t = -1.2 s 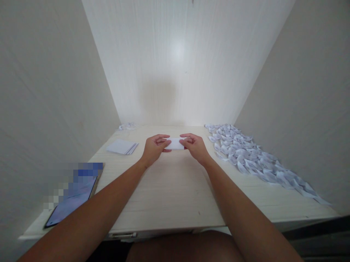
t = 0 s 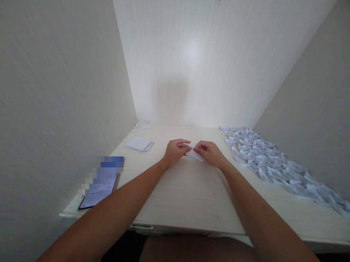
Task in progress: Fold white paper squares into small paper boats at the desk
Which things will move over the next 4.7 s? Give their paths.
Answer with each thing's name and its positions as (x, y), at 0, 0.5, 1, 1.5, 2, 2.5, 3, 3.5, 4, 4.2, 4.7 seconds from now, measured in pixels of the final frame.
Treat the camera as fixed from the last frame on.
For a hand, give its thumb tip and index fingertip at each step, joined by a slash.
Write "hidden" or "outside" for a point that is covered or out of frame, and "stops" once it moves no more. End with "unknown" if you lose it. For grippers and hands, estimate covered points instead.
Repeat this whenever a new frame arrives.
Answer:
left hand: (194, 148)/(191, 143) (195, 150)/(191, 146) (196, 152)/(192, 148) (197, 151)/(193, 146) (198, 151)/(195, 148) (198, 155)/(195, 149) (199, 156)/(196, 149) (198, 150)/(196, 154) (193, 147)/(193, 155) (191, 146)/(193, 155) (189, 146)/(192, 158)
right hand: (194, 148)/(195, 152) (195, 146)/(195, 150) (195, 144)/(196, 150) (195, 143)/(197, 148) (195, 142)/(196, 146) (197, 140)/(199, 144) (198, 139)/(199, 143) (198, 139)/(200, 143) (195, 141)/(198, 145) (195, 142)/(198, 146) (201, 137)/(202, 138)

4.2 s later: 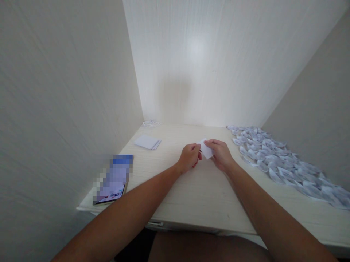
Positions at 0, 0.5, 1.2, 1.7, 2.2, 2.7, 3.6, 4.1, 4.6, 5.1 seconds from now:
white paper square being folded: (206, 149) (205, 149) (206, 152) (206, 153) (201, 141) (205, 146) (205, 144) stops
left hand: (200, 145)/(201, 154) (197, 145)/(200, 157) (200, 146)/(200, 158) (200, 147)/(200, 159) (198, 143)/(200, 150) (198, 144)/(196, 139) (206, 147)/(207, 145) (207, 148)/(208, 145) (208, 149)/(208, 145) (206, 144)/(205, 145)
right hand: (204, 141)/(206, 145) (210, 136)/(211, 137) (112, 184)/(118, 151) (112, 180)/(118, 151) (187, 134)/(186, 134) (208, 142)/(209, 142) stops

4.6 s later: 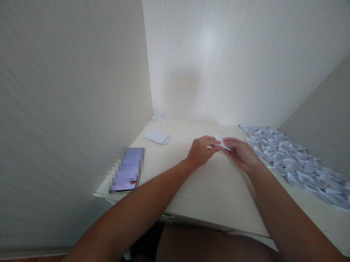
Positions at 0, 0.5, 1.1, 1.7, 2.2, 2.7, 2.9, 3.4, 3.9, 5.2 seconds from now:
left hand: (222, 147)/(222, 143) (221, 142)/(219, 143) (217, 140)/(215, 140) (215, 139)/(213, 140) (216, 138)/(212, 133) (217, 138)/(212, 135) (217, 138)/(212, 135) (217, 139)/(212, 136) (219, 140)/(213, 138) (220, 146)/(214, 149)
right hand: (223, 142)/(225, 140) (223, 142)/(225, 138) (221, 140)/(223, 142) (219, 139)/(222, 144) (218, 139)/(219, 144) (219, 138)/(220, 141) (220, 138)/(222, 141) (220, 139)/(221, 135) (220, 140)/(220, 138) (219, 144)/(218, 147)

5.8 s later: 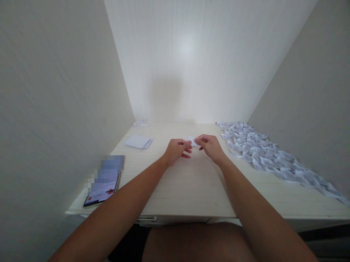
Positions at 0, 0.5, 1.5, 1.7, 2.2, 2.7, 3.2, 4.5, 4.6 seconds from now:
white paper square being folded: (193, 142) (191, 141) (191, 140) (191, 140) (193, 144) (196, 149) (197, 149) (199, 151) (199, 151)
left hand: (193, 140)/(190, 146) (194, 143)/(192, 146) (197, 146)/(195, 151) (197, 145)/(195, 152) (190, 141)/(191, 152) (194, 144)/(192, 156) (196, 146)/(193, 157) stops
right hand: (194, 139)/(194, 143) (193, 139)/(194, 142) (192, 140)/(194, 143) (193, 140)/(194, 142) (193, 137)/(194, 139) (84, 223)/(86, 165) (86, 200)/(102, 155) (121, 158)/(116, 153) (119, 160)/(115, 154)

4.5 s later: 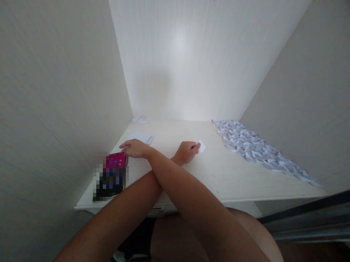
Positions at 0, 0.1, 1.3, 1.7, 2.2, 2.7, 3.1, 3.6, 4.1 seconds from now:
white paper square being folded: (201, 146) (201, 146) (191, 139) (197, 140) (195, 139) (195, 140) (195, 142) (192, 150) (188, 164)
left hand: (199, 143)/(196, 153) (199, 143)/(196, 154) (193, 135)/(193, 144) (201, 141)/(196, 146) (197, 135)/(194, 135) (199, 137)/(198, 140) (198, 137)/(197, 139) (193, 147)/(192, 145) (189, 158)/(185, 158)
right hand: (125, 154)/(119, 149) (123, 156)/(118, 150) (191, 126)/(189, 124) (199, 139)/(197, 142) (193, 142)/(191, 140) (196, 141)/(193, 142) (196, 141)/(193, 141) (198, 149)/(194, 148) (195, 174)/(191, 165)

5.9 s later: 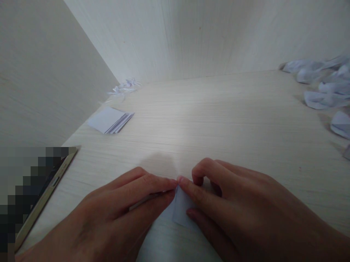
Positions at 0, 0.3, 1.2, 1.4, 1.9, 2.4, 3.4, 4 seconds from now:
white paper square being folded: (179, 205) (179, 205) (178, 205) (179, 205) (179, 206) (179, 204) (186, 202) (187, 209)
right hand: (194, 198)/(188, 203) (194, 198)/(186, 202) (195, 198)/(187, 200) (195, 198)/(189, 201) (198, 196)/(192, 202) (202, 198)/(196, 203) (197, 195)/(180, 188) (194, 184)/(189, 177)

